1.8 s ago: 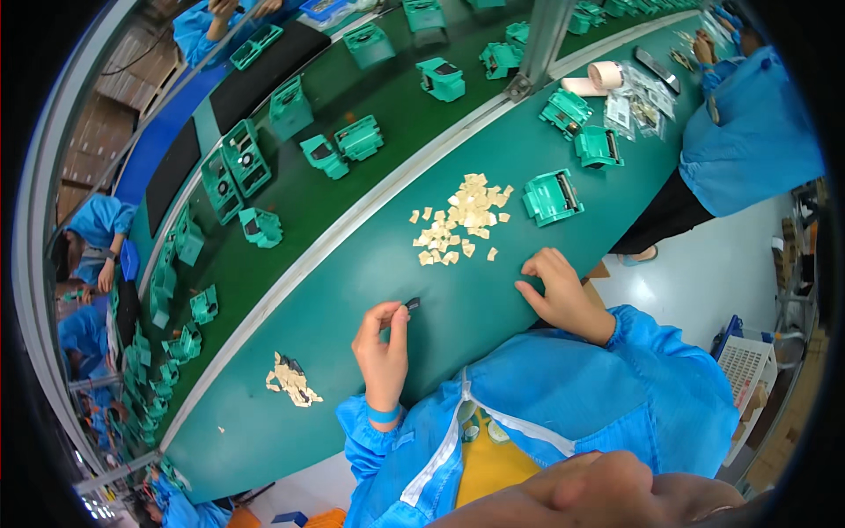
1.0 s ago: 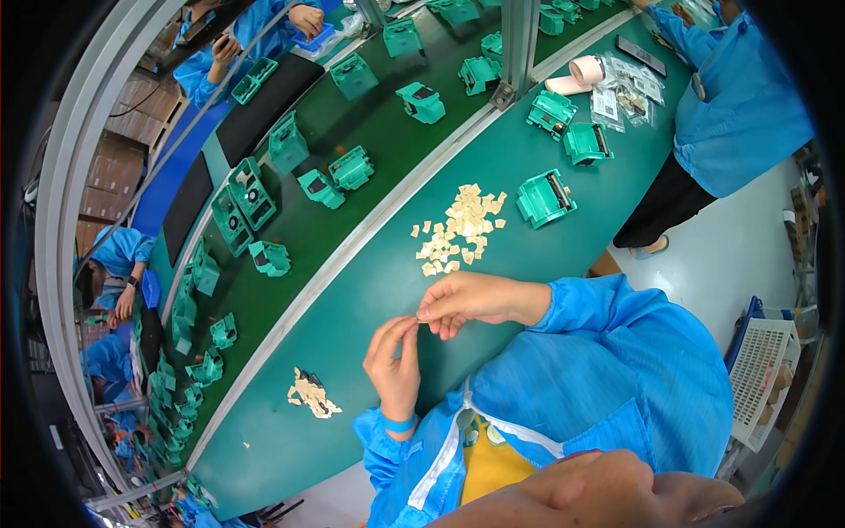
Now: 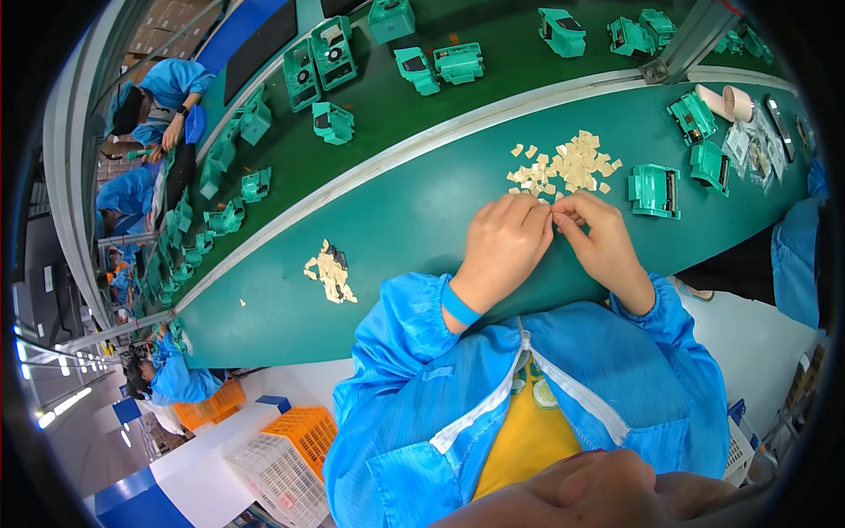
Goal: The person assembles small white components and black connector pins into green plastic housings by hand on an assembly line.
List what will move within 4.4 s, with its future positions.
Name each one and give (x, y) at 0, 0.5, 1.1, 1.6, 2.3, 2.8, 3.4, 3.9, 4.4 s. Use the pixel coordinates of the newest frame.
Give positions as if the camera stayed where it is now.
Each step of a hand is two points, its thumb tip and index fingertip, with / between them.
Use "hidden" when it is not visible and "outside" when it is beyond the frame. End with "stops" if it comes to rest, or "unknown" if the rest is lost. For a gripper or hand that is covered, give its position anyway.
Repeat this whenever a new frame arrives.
green plastic housing: (630, 37) (630, 37) (630, 37) (630, 37) (630, 37) (630, 37) (630, 37) (616, 46) (529, 211)
small black strip: (552, 207) (559, 201) (567, 193) (573, 199) (548, 183) (534, 203) hidden hidden (466, 188)
left hand: (544, 221)/(544, 215) (544, 198)/(540, 192) (563, 199)/(567, 185) (566, 207)/(566, 200) (538, 196)/(538, 187) (518, 214)/(522, 209) (507, 239)/(509, 231) (500, 227)/(501, 219) (460, 210)/(455, 201)
right hand: (560, 217)/(555, 211) (584, 209)/(581, 205) (587, 197)/(584, 183) (583, 206)/(584, 201) (582, 163)/(589, 164) (539, 190)/(543, 212) (569, 167)/(568, 164) (618, 63)/(597, 3) (548, 204)/(486, 181)

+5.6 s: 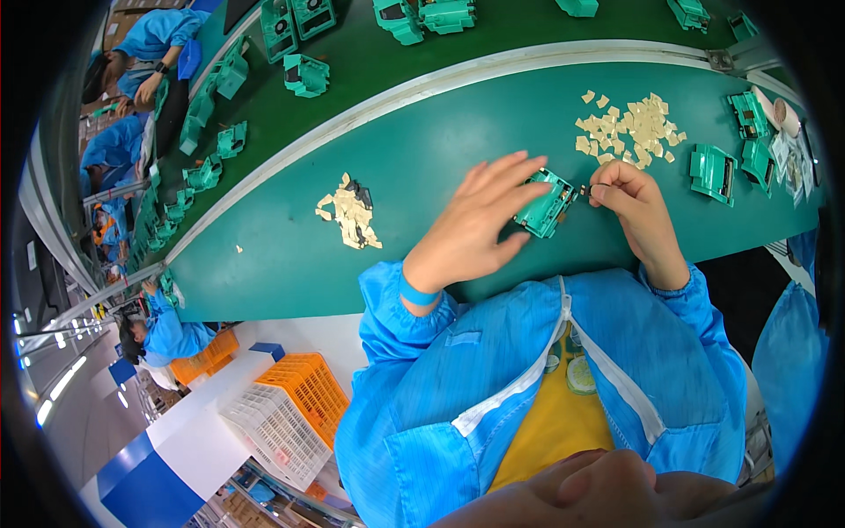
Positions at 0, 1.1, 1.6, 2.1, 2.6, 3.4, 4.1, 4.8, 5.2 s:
green plastic housing: (544, 202) outside (467, 4) stops
green plastic housing: (688, 12) (688, 12) (688, 12) (688, 12) (688, 12) (546, 193) (565, 187) stops
small black strip: hidden hidden hidden hidden hidden (497, 158) (605, 196) (600, 201) (597, 200)
left hand: (521, 224)/(541, 178) (498, 169)/(477, 131) (488, 170)/(480, 141) (528, 188)/(526, 163) (523, 184)/(520, 161) (496, 171)/(479, 146) (577, 226)/(566, 164) (571, 217)/(565, 166) (573, 214)/(565, 166)
right hand: (595, 191)/(603, 195) (482, 30)/outside (690, 142)/(743, 102) (699, 164)/(749, 136) (705, 124)/(749, 96) (602, 179)/(526, 147) (609, 198)/(614, 197) (593, 211)/(601, 204) (592, 211)/(600, 204)

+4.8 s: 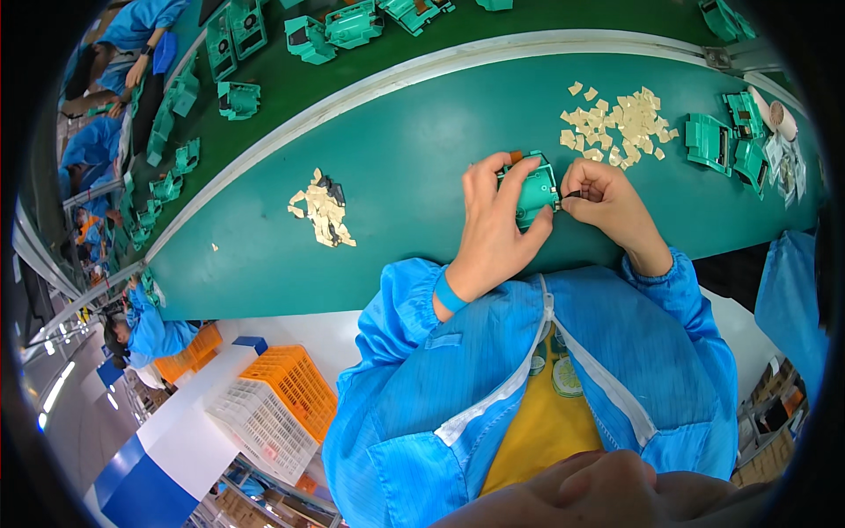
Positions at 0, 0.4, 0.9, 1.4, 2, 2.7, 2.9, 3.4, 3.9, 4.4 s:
green plastic housing: (533, 190) (533, 188) (535, 189) (535, 187) (542, 202) (534, 206) (533, 207) (531, 207) (534, 191) outside
small black strip: (570, 197) (568, 195) (568, 193) (559, 201) (558, 220) (547, 229) (545, 229) (542, 227) hidden hidden
left hand: (540, 212)/(534, 162) (542, 209)/(534, 161) (543, 208)/(533, 162) (544, 207)/(532, 162) (551, 235)/(540, 174) (528, 235)/(527, 185) (528, 235)/(526, 187) (529, 233)/(525, 186) (535, 226)/(529, 172) (537, 208)/(532, 181)
right hand: (563, 206)/(572, 200) (562, 206)/(570, 199) (564, 205)/(574, 200) (570, 195)/(584, 191) (566, 216)/(574, 221) (557, 230)/(565, 233) (556, 230)/(565, 233) (553, 226)/(564, 219) (555, 209)/(564, 182) outside

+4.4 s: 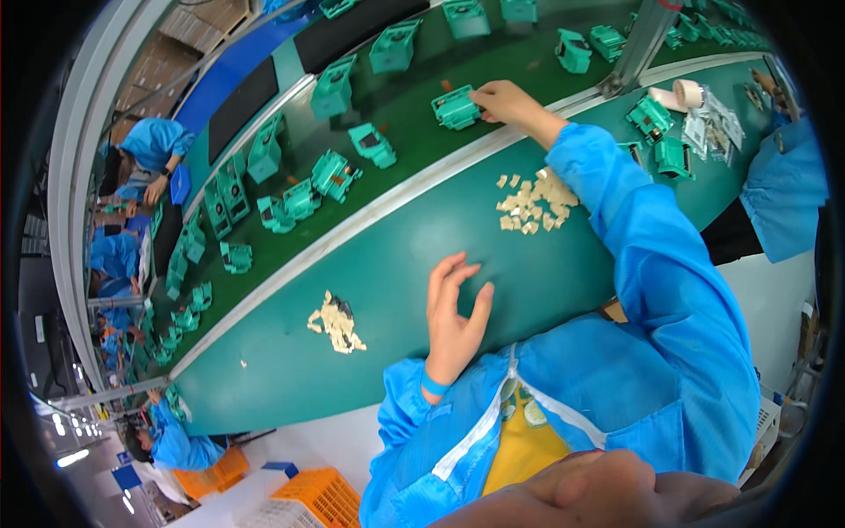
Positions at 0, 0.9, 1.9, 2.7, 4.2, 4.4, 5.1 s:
green plastic housing: (456, 108) (403, 157) stops
small black piece with cream backing: hidden hidden (344, 318) (364, 307) (482, 287) (481, 284) (480, 279)
left hand: (487, 288)/(477, 268) (482, 284)/(478, 274) (349, 318)/(341, 319) (371, 306)/(357, 304) (478, 291)/(469, 274) (477, 286)/(470, 274) (477, 281)/(470, 271)
right hand: (465, 98)/(472, 102) (633, 158)/(627, 158) (572, 186)/(570, 179) (533, 250)/(531, 243) (490, 289)/(488, 284) stops

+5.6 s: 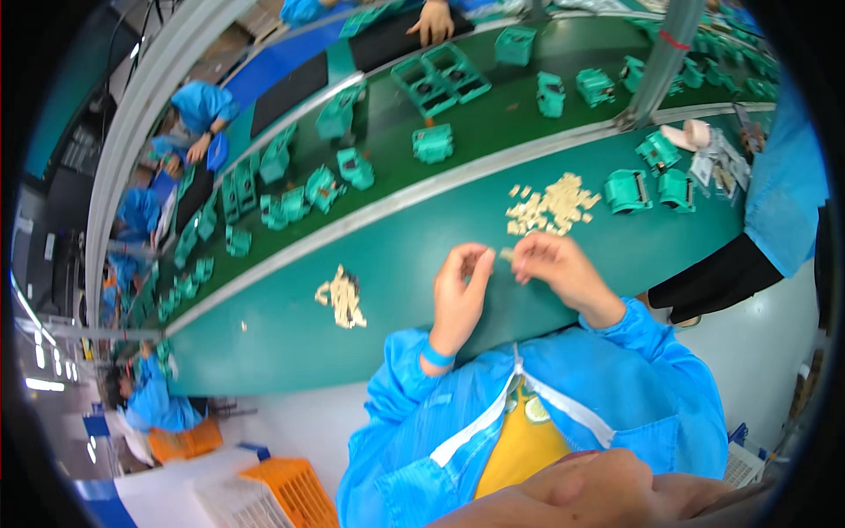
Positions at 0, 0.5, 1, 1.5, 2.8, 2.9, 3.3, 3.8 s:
small black piece with cream backing: (507, 253) (520, 246) (533, 239) (530, 232) (518, 221) (517, 222) (521, 226) (515, 223)
left hand: (490, 257)/(483, 251) (514, 255)/(514, 247) (530, 252)/(530, 246) (525, 237)/(524, 230) (521, 224)/(518, 225) (520, 223)/(517, 223) (520, 229)/(519, 225) (516, 224)/(520, 216)
right hand: (518, 262)/(514, 260) (526, 255)/(520, 249) (539, 248)/(536, 244) (564, 240)/(560, 236) (733, 220)/(729, 216) (701, 207)/(694, 203) (538, 222)/(526, 224) (533, 220)/(522, 220)

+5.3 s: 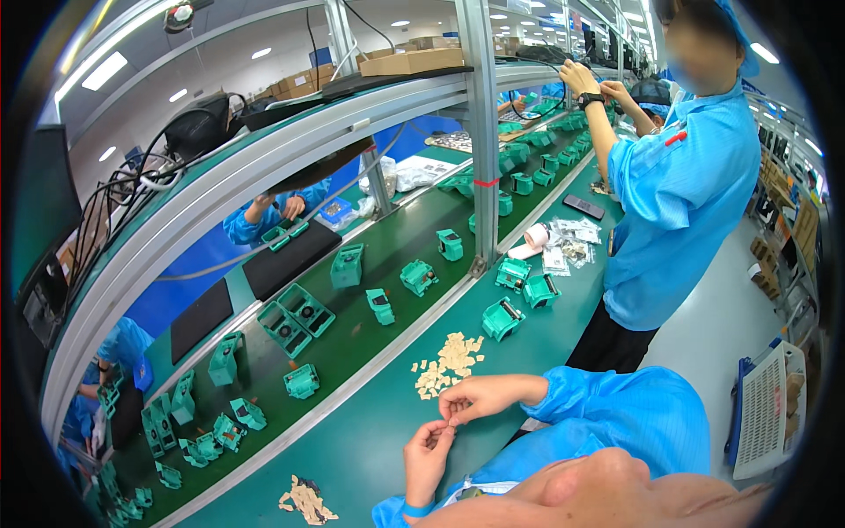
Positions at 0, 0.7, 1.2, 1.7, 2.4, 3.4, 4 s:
small black piece with cream backing: (449, 422) (448, 425) (453, 425) (448, 423) (442, 424) (440, 423) (427, 408)
left hand: (450, 428)/(448, 422) (451, 431)/(449, 427) (452, 427)/(451, 424) (449, 427)/(448, 422) (443, 428)/(441, 425) (440, 428)/(437, 425) (426, 418)/(423, 410)
right hand: (453, 426)/(450, 422) (450, 425)/(449, 420) (456, 422)/(454, 418) (453, 425)/(450, 420) (452, 426)/(450, 422) (449, 427)/(447, 422) (452, 369)/(452, 364)

